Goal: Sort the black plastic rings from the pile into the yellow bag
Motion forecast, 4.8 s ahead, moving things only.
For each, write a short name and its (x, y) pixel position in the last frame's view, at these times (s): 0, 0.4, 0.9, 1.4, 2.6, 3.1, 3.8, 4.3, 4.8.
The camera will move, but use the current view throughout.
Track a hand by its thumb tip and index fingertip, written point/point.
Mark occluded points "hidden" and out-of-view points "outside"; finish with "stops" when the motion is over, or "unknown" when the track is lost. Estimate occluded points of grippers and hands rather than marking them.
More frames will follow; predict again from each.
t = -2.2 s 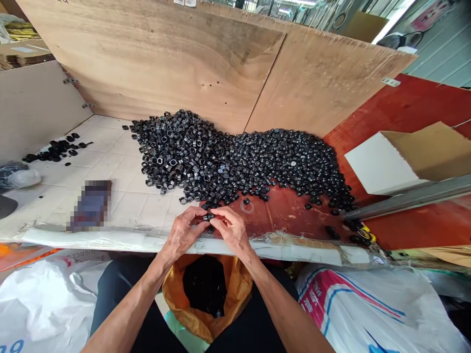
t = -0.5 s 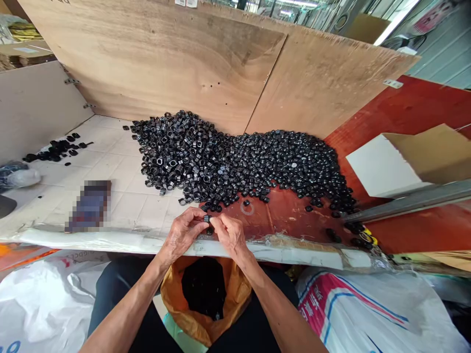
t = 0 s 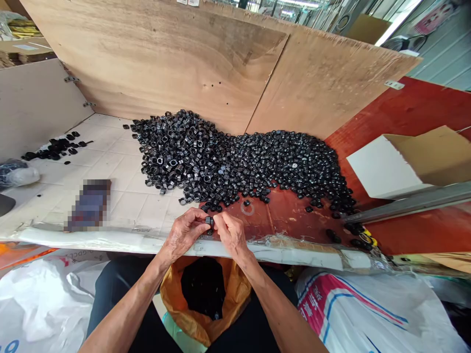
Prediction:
small black plastic cap: (210, 232) (210, 232) (210, 232) hidden (214, 223) (214, 224) (211, 222) hidden hidden
left hand: (208, 225)/(206, 219) (208, 225)/(205, 220) (205, 225)/(202, 220) (206, 228)/(205, 223) (205, 213)/(206, 207) (206, 226)/(199, 220) (209, 227)/(209, 219) (211, 229)/(210, 224) (208, 226)/(208, 221)
right hand: (216, 218)/(212, 221) (213, 223)/(210, 219) (208, 219)/(206, 219) (207, 219)/(212, 229) (212, 226)/(209, 223) (212, 229)/(213, 218) (213, 225)/(211, 220) (213, 226)/(212, 223) (212, 229)/(213, 232)

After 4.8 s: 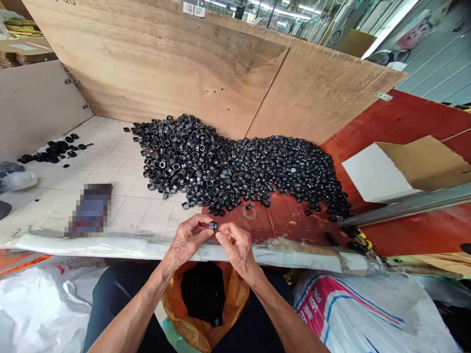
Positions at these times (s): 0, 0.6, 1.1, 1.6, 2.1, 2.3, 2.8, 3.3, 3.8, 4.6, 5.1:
black plastic ring: (213, 226) (214, 228) (214, 228) (213, 229) (218, 236) (220, 250) hidden hidden hidden hidden hidden
left hand: (214, 231)/(213, 225) (215, 232)/(214, 226) (215, 232)/(214, 226) (215, 234)/(214, 229) (215, 239)/(219, 232) (214, 254)/(224, 247) (181, 199)/(154, 180) (214, 219)/(191, 191) (215, 233)/(212, 225) stops
right hand: (218, 233)/(218, 237) (218, 231)/(215, 230) (218, 231)/(216, 228) (219, 229)/(218, 234) (220, 232)/(223, 241) (220, 247)/(226, 253) (238, 230)/(237, 234) (236, 230)/(235, 225) (229, 227)/(227, 224) (220, 232)/(216, 223) (220, 231)/(219, 224)

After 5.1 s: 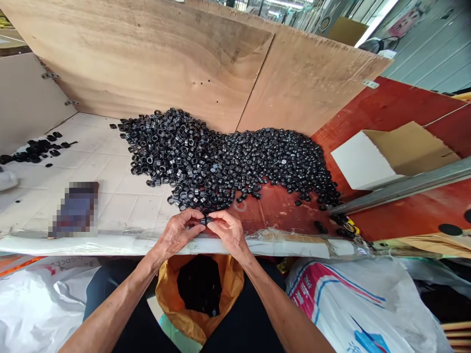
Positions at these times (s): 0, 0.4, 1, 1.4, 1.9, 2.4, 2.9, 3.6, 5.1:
right hand: (209, 224)/(209, 218) (206, 225)/(208, 216) (207, 226)/(205, 225) (208, 221)/(207, 224) (209, 224)/(206, 224) (209, 224)/(208, 229) (208, 224)/(207, 228) stops

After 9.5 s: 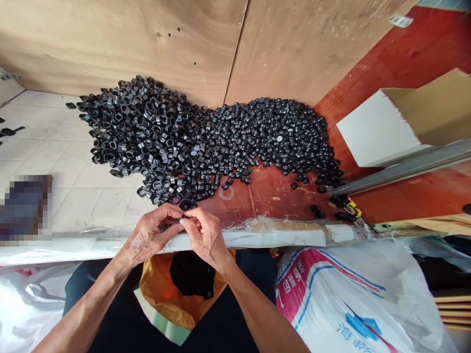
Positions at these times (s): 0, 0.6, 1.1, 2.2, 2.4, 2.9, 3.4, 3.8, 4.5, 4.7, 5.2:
black plastic ring: (182, 218) (184, 218) (174, 225) hidden hidden hidden hidden hidden hidden hidden hidden
small black plastic cap: hidden hidden hidden (189, 217) (189, 212) (182, 213) (181, 216) (180, 217) (183, 216) (189, 213) hidden
left hand: (181, 225)/(181, 220) (180, 225)/(180, 220) (178, 230)/(178, 225) (177, 212)/(180, 205) (177, 215)/(180, 216) (177, 217)/(182, 209) (178, 221)/(179, 212) (180, 224)/(179, 216) (179, 223)/(177, 213) (179, 222)/(178, 214) (180, 222)/(181, 214)
right hand: (183, 220)/(184, 219) (178, 222)/(183, 220) (178, 223)/(183, 225) (187, 220)/(188, 217) (186, 216)/(188, 212) (188, 218)/(183, 213) (185, 220)/(183, 215) (185, 220)/(183, 217) (185, 219)/(180, 211) (186, 218)/(186, 205) (185, 221)/(184, 216)

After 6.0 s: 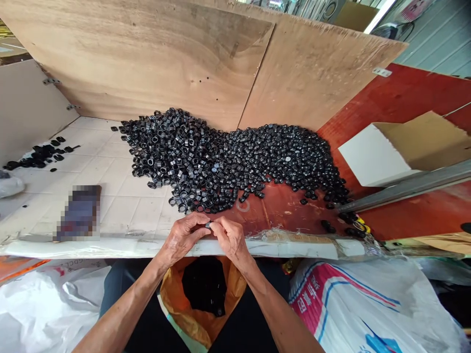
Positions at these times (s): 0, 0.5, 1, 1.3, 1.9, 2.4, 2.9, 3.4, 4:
left hand: (209, 230)/(210, 225) (207, 226)/(207, 221) (209, 228)/(210, 225) (209, 238)/(212, 237) (205, 219)/(209, 221) (213, 220)/(208, 213) (214, 221)/(209, 211) (214, 222)/(211, 215) (215, 222)/(212, 218)
right hand: (214, 224)/(213, 232) (213, 226)/(216, 237) (213, 227)/(210, 224) (214, 228)/(214, 233) (218, 222)/(214, 222) (219, 220)/(214, 212) (220, 219)/(216, 212) (219, 220)/(216, 215) (218, 220)/(217, 218)

